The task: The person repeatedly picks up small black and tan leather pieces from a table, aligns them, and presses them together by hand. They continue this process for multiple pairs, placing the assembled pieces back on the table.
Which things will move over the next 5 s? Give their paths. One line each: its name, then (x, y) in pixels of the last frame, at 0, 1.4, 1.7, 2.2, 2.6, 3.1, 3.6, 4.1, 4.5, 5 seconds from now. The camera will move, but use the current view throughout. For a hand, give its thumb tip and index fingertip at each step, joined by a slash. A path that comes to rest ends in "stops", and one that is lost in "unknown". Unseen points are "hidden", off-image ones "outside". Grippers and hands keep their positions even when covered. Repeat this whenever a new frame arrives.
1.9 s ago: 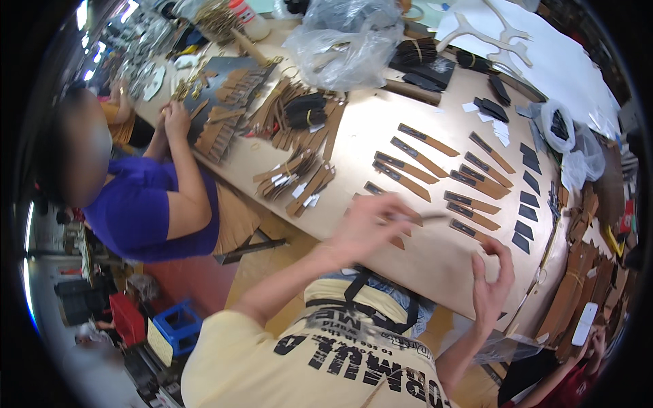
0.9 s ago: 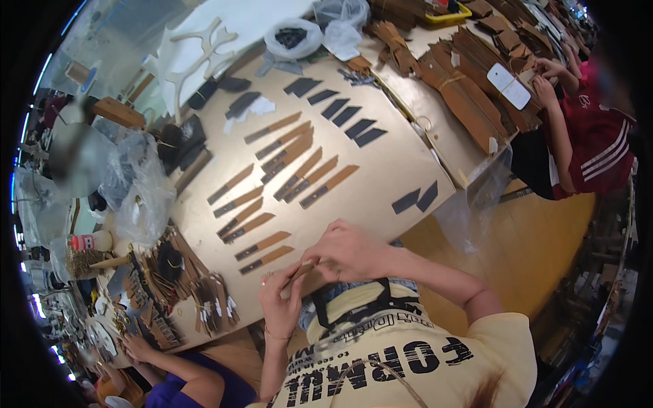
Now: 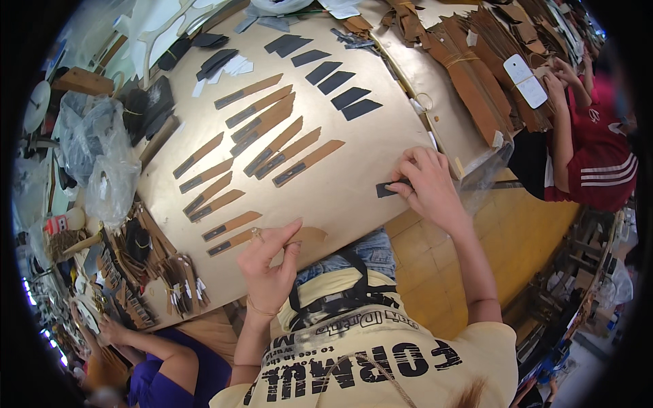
tan leather strip with black tip: (298, 236) (360, 238) (378, 215) (378, 188) (380, 187) (379, 186) (383, 184) (381, 183) (380, 185) (390, 174)
black angled leather piece: (390, 189) (375, 150) stops
left hand: (293, 242)/(298, 221) (359, 245)/(367, 219) (371, 221)/(367, 208) (362, 204)/(358, 201) (363, 205)/(367, 194) (364, 211)/(371, 192) (366, 219)/(370, 193) (365, 220)/(367, 193) (367, 218)/(371, 197) (383, 193)/(376, 187)
right hand: (394, 189)/(400, 177) (398, 209)/(386, 190) (404, 202)/(401, 176) (393, 177)/(396, 150) (394, 178)/(401, 155) (392, 175)/(403, 156) (406, 172)/(418, 146) (404, 165)/(419, 149) (405, 168)/(416, 156) (409, 192)/(389, 166)

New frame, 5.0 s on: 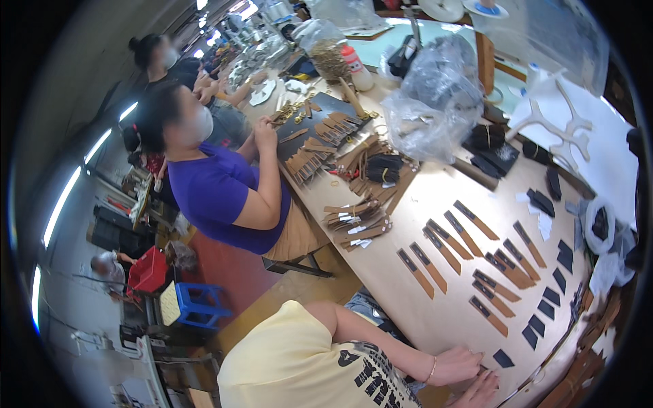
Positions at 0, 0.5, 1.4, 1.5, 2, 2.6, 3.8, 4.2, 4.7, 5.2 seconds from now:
tan leather strip with black tip: (481, 371) (478, 372) (472, 373) (472, 372) (474, 372) (474, 371) (473, 371) (471, 368) (478, 374) (428, 289)
black angled leather piece: hidden hidden (478, 372) (477, 372) (478, 371) (480, 371) (483, 372) (482, 372) (485, 375) (439, 296)
small white paper piece: hidden hidden hidden hidden hidden (470, 370) (469, 367) (474, 362) (473, 368) (416, 284)
left hand: (466, 371)/(469, 364) (471, 377)/(484, 372) (460, 359)/(473, 357) (490, 315)/(501, 312) (532, 216)/(532, 213) (459, 364)/(470, 365) (458, 364)/(469, 362) (457, 358)/(465, 359) (452, 377)/(471, 371) (420, 297)/(425, 288)
right hand: (465, 389)/(487, 369) (469, 375)/(477, 373) (478, 376)/(483, 375) (479, 376)/(483, 375) (478, 376)/(483, 375) (481, 375)/(484, 374) (476, 377)/(481, 375) (451, 375)/(463, 372) (480, 381)/(489, 382) (457, 351)/(465, 350)

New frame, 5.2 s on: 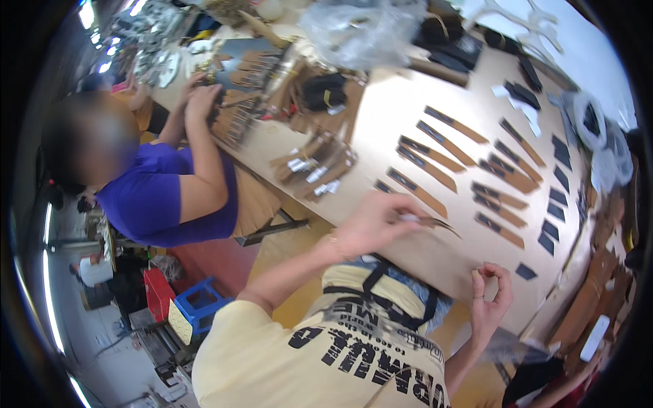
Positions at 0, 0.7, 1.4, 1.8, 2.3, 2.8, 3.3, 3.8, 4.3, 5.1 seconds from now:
tan leather strip with black tip: (423, 219) (336, 182) hidden hidden hidden hidden hidden hidden hidden hidden
tan leather strip with black tip: (390, 191) (390, 191) (425, 216) (474, 269) (479, 310) (503, 282) stops
black angled leather piece: (525, 271) (525, 271) (525, 271) (520, 271) (512, 276) stops
small white paper piece: (408, 217) (322, 186) hidden hidden hidden hidden hidden hidden hidden hidden
left hand: (418, 231)/(419, 219) (373, 193)/(373, 181) (422, 226)/(433, 217) (466, 273)/(475, 273) (472, 302)/(484, 309) (495, 275)/(496, 265) (492, 274)/(491, 271) (489, 274)/(492, 270) (480, 283)/(499, 274) (474, 283)/(495, 272)
right hand: (475, 277)/(483, 274) (429, 210)/(429, 201) (467, 261)/(479, 247) (505, 284)/(521, 269) (507, 316)/(520, 291) (515, 286)/(538, 274) (512, 285)/(532, 275) (512, 284)/(533, 276) (505, 283)/(527, 278) (522, 287)/(542, 282)

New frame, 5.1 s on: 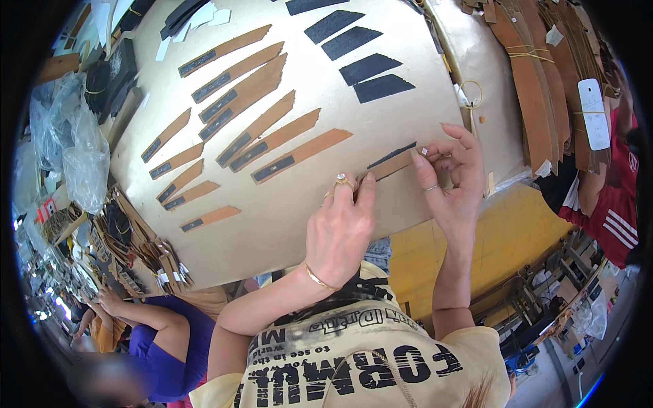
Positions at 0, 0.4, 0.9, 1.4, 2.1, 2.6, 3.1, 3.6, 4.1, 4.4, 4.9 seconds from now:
left hand: (354, 209)/(365, 175) (359, 198)/(369, 176) (354, 207)/(365, 175) (360, 197)/(370, 176) (370, 197)/(372, 175) (361, 198)/(371, 177) (357, 193)/(368, 170) (204, 37)/(204, 18) (196, 34)/(195, 32) (211, 74)/(216, 58) (346, 195)/(363, 180)
right hand: (417, 156)/(440, 124) (419, 156)/(442, 134) (416, 158)/(441, 150) (418, 164)/(413, 152) (389, 177)/(396, 163) (391, 172)/(398, 165) (393, 168)/(398, 163) (393, 166)/(400, 160) (386, 172)/(391, 166) (387, 175)/(393, 167) (391, 171)/(397, 155)

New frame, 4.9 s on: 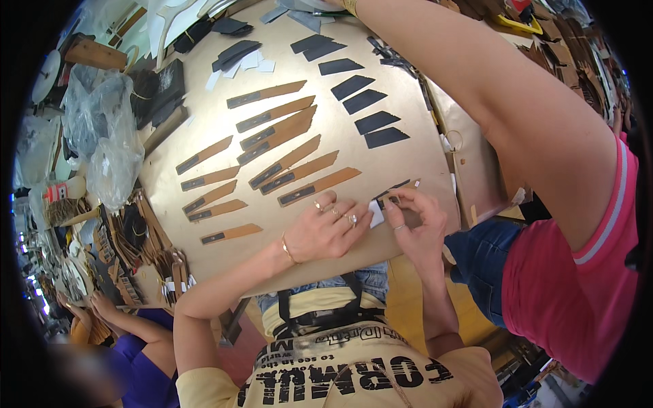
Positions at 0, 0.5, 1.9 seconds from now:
tan leather strip with black tip: (384, 202) (385, 202) (372, 182)
black angled leather piece: (393, 191) (395, 190) (390, 178)
small white paper piece: (375, 213) (379, 204) (367, 176)
left hand: (352, 224)/(367, 211) (355, 220)/(368, 205) (383, 235)/(389, 204)
right hand: (390, 206)/(395, 192) (392, 207)/(396, 195) (402, 185)/(410, 176)

